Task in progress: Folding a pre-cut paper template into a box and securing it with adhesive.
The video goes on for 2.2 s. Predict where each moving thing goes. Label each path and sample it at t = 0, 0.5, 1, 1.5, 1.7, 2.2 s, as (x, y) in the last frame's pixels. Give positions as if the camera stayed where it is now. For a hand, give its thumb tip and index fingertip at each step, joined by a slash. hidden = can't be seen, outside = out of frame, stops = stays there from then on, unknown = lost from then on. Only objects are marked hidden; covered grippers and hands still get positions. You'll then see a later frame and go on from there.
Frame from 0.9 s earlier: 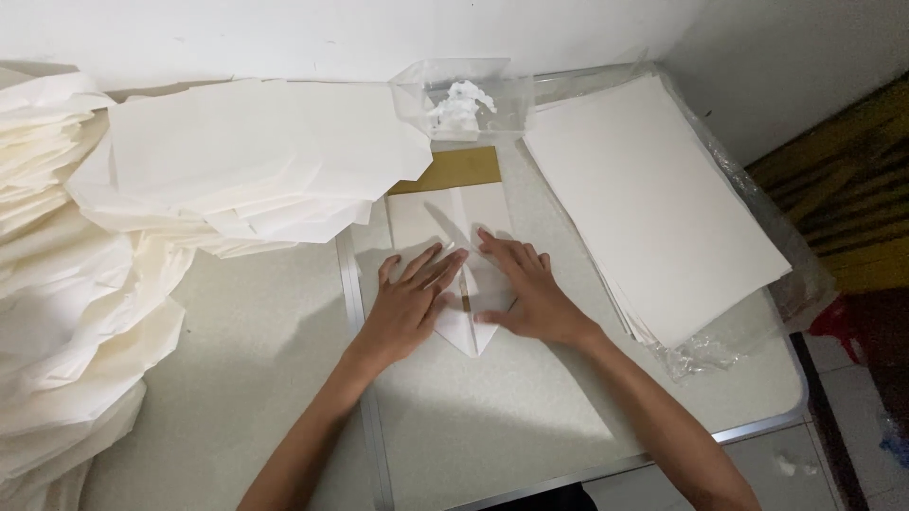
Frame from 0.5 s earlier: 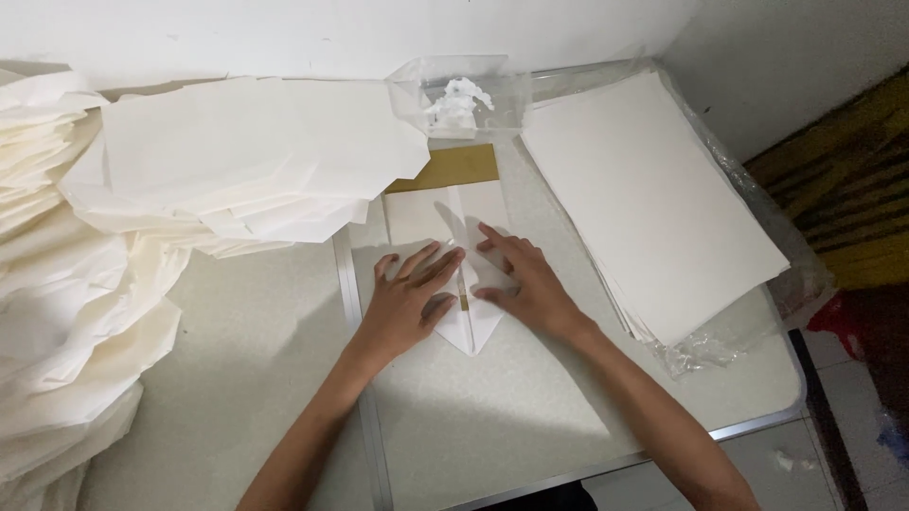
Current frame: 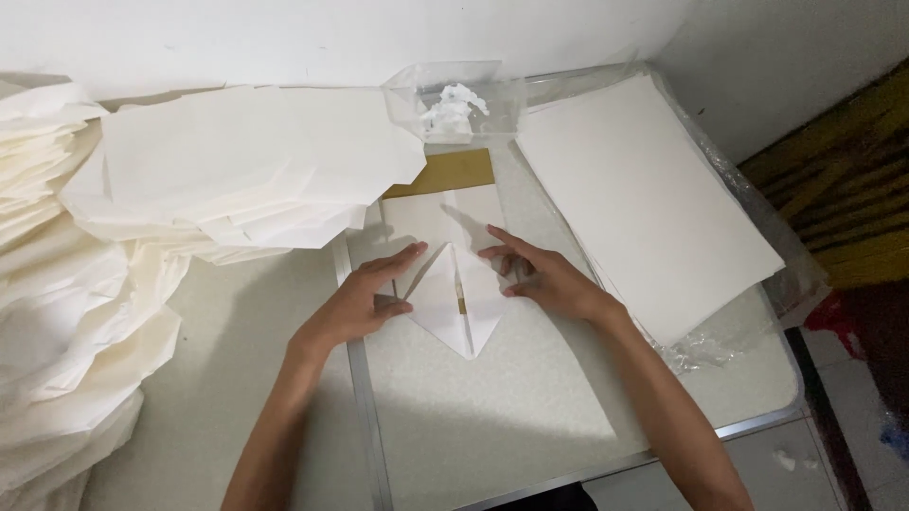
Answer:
left hand: (414, 307)/(424, 250) (457, 301)/(438, 240) (433, 306)/(427, 241) (428, 311)/(427, 252) (421, 314)/(426, 252) (457, 336)/(448, 252)
right hand: (506, 292)/(488, 229) (472, 298)/(473, 234) (488, 299)/(484, 227) (495, 296)/(485, 229) (501, 297)/(485, 234) (471, 321)/(471, 239)

